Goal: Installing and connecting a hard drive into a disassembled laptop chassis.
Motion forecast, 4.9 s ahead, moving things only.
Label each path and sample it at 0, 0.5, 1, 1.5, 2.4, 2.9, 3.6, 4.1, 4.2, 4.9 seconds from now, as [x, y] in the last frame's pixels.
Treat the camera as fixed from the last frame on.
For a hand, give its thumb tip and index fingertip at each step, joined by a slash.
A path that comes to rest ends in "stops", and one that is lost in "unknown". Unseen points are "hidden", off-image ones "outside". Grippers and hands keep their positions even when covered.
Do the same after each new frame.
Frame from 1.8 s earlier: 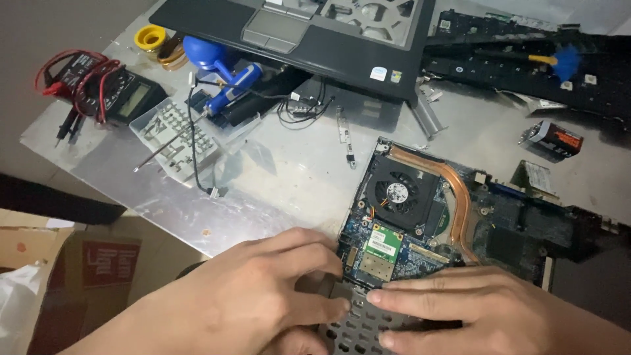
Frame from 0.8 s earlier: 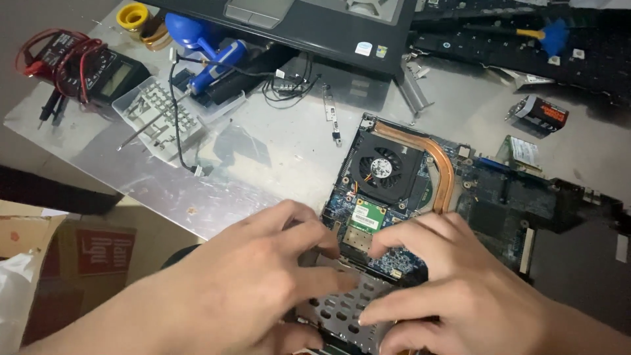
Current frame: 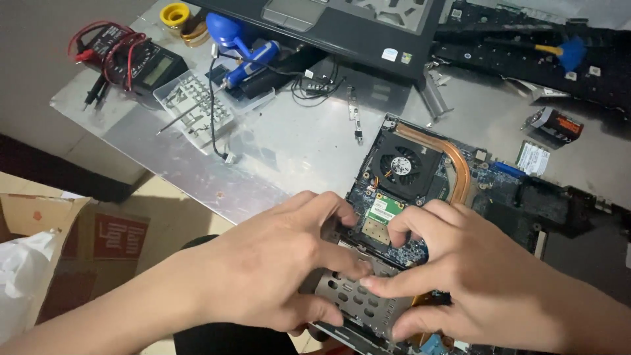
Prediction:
perforated metal caddy with orange ribbon cable: [360, 292] [357, 286] [353, 280] [355, 278] [358, 285] [363, 289] [379, 297] [439, 316] [492, 352] [486, 331]
flat silver drive module with black connector end: hidden hidden hidden hidden hidden hidden hidden [374, 327] [374, 327] [364, 287]
left hand: [336, 325]/[368, 277] [311, 253]/[337, 226] [312, 276]/[326, 233] [315, 285]/[317, 250] [313, 272]/[297, 248] [315, 268]/[300, 245] [342, 326]/[384, 264] outside/[430, 267] [365, 316]/[381, 280] [327, 292]/[369, 288]
right hand: [397, 333]/[368, 289] [395, 330]/[367, 288] [378, 349]/[334, 305] [371, 353]/[326, 309] outside/[330, 311] [424, 345]/[371, 287] [459, 338]/[438, 268] [439, 326]/[443, 319] [458, 328]/[467, 330] [497, 345]/[501, 333]

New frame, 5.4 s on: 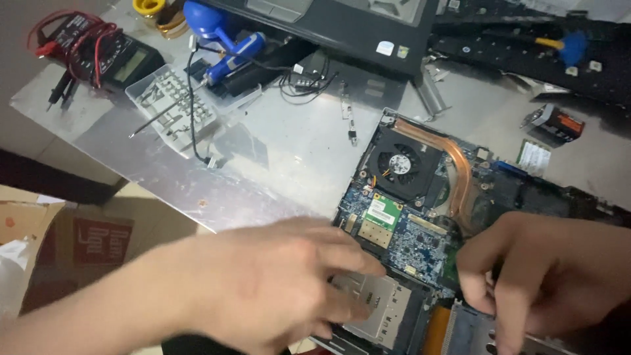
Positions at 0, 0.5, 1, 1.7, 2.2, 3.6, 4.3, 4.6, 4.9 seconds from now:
perforated metal caddy with orange ribbon cable: [491, 339] [498, 350] [496, 346] [500, 349] [504, 352] outside stops
flat silver drive module with black connector end: [373, 306] [379, 321] [374, 322] [385, 321] [390, 323] [352, 295] outside [399, 336] [369, 316]
left hand: [328, 351]/[348, 325] [309, 317]/[373, 303] [305, 325]/[365, 316] [356, 346]/[384, 319] [371, 347]/[396, 305] [304, 230]/[376, 167] outside outside/[468, 350] [409, 342]/[394, 310]
right hand: [496, 325]/[501, 353] [491, 324]/outside [487, 324]/outside [485, 322]/[500, 354] [485, 317]/[501, 354] [493, 336]/[502, 350] stops

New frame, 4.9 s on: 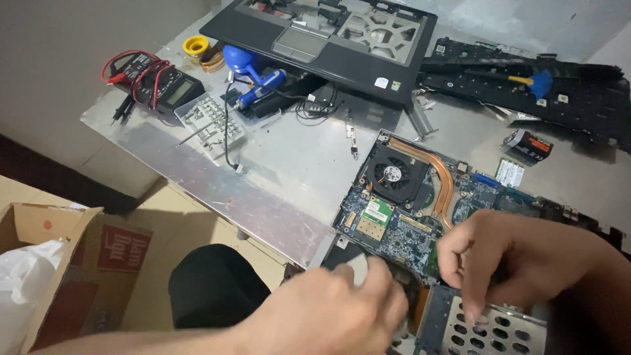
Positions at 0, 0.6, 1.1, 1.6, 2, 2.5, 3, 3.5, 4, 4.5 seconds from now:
perforated metal caddy with orange ribbon cable: [489, 327] [490, 328] [488, 327] [490, 328] [481, 322] [365, 278] [360, 276] [354, 279] [352, 278] [347, 273]
flat silver drive module with black connector end: [359, 281] [377, 301] [373, 294] [368, 294] [370, 294] hidden hidden hidden hidden hidden
left hand: [395, 315]/[384, 293] [366, 332]/[395, 285] [361, 319]/[385, 275] [363, 329]/[391, 285] [377, 333]/[402, 296] [362, 346]/[369, 253] [326, 327]/[351, 233] [315, 286]/[342, 253] [306, 241]/[322, 233] [312, 270]/[299, 273]
right hand: [466, 308]/[467, 317] [468, 309]/[467, 317] [461, 307]/[466, 316] [465, 304]/[467, 309] [457, 299]/[454, 306] [397, 289]/[391, 262] [388, 309]/[373, 245] [382, 309]/[351, 281] [389, 325]/[346, 276] [367, 318]/[333, 288]

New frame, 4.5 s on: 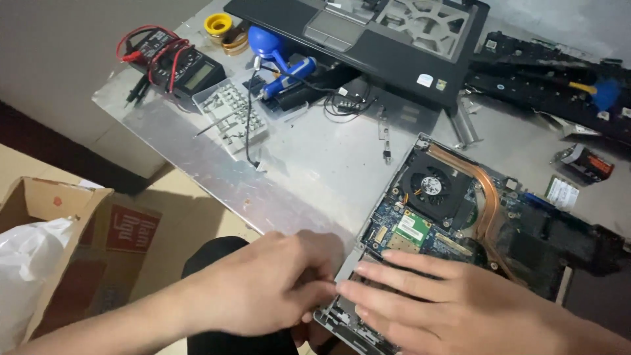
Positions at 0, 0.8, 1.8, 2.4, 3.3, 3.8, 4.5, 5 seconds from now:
perforated metal caddy with orange ribbon cable: [373, 298] [377, 300] [379, 302] [383, 297] [475, 260] [407, 278] [278, 157] [280, 167]
flat silver drive module with black connector end: hidden hidden hidden hidden [399, 313] [395, 313] [390, 312] [380, 299]
left hand: [334, 291]/[321, 294] [332, 282]/[317, 296] [334, 285]/[324, 289] [342, 331]/[344, 301] [347, 346]/[362, 288] [382, 297]/[411, 215] [246, 173]/[247, 85] [256, 177]/[261, 100]
right hand: [394, 353]/[356, 313] [373, 352]/[341, 306] [388, 346]/[369, 284] [381, 354]/[392, 316] [452, 285]/[475, 235] [415, 323]/[432, 251] outside/[369, 314] outside/[373, 295]

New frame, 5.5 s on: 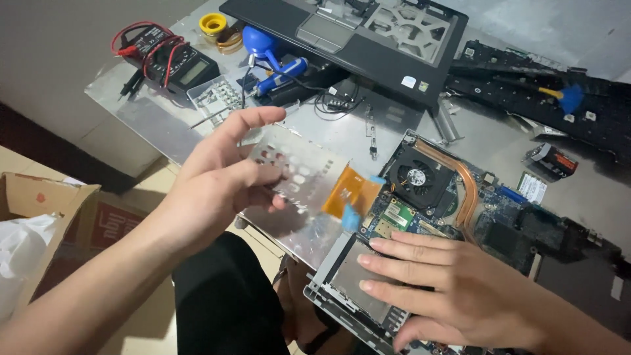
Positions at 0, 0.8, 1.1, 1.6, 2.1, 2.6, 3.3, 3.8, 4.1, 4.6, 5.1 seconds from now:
perforated metal caddy with orange ribbon cable: [294, 169] [236, 309] [259, 307] [260, 300] [276, 293] [273, 279] [263, 276] [256, 290] [253, 288] [256, 286] [259, 272]
flat silver drive module with black connector end: [367, 286] [367, 277] [366, 274] [364, 277] [361, 284] [389, 321] [387, 274] [386, 291] [360, 271] [360, 264] [359, 265]
left hand: [271, 174]/[284, 120] [311, 270]/[317, 280] [322, 255]/[320, 269] [329, 253]/[296, 270] [342, 257]/[322, 254] [336, 256]/[324, 249] [325, 244]/[318, 254] [322, 263]/[318, 262] [319, 262]/[320, 257] [318, 253]/[332, 233] [323, 248]/[309, 260]
right hand: [396, 340]/[361, 285] [391, 333]/[363, 275] [388, 331]/[362, 274] [394, 343]/[363, 288] [386, 336]/[344, 284] outside/[352, 300] [395, 281]/[399, 275] [392, 332]/[379, 287] [370, 320]/[363, 278] [405, 323]/[374, 300] [401, 321]/[372, 300]

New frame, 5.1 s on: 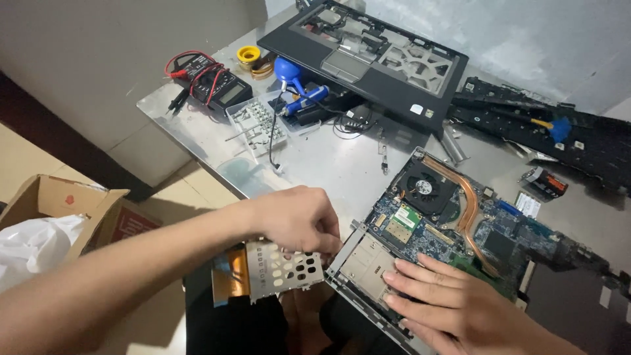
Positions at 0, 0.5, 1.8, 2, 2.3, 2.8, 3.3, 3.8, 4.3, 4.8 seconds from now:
perforated metal caddy with orange ribbon cable: [283, 266] [287, 260] [302, 239] [300, 246] [304, 250] [305, 257] [292, 244] [337, 242] [376, 268] [380, 274]
flat silver drive module with black connector end: [371, 268] [372, 269] [371, 272] [369, 271] [369, 270] [371, 268] [373, 268] [387, 279] hidden hidden
left hand: [341, 248]/[328, 259] [340, 243]/[329, 253] [354, 228]/[354, 225] [350, 222]/[357, 231] [356, 219]/[361, 219] [358, 215]/[367, 211] [349, 212]/[352, 213] [365, 199]/[362, 203] [368, 252]/[380, 232] [363, 275]/[378, 235]
right hand: [409, 322]/[383, 300] [414, 323]/[385, 297] [410, 318]/[382, 298] [409, 316]/[382, 296] [407, 315]/[382, 296] [417, 314]/[383, 296] [411, 312]/[384, 300] [425, 299]/[400, 242] [433, 329]/[427, 305] [437, 343]/[432, 316]

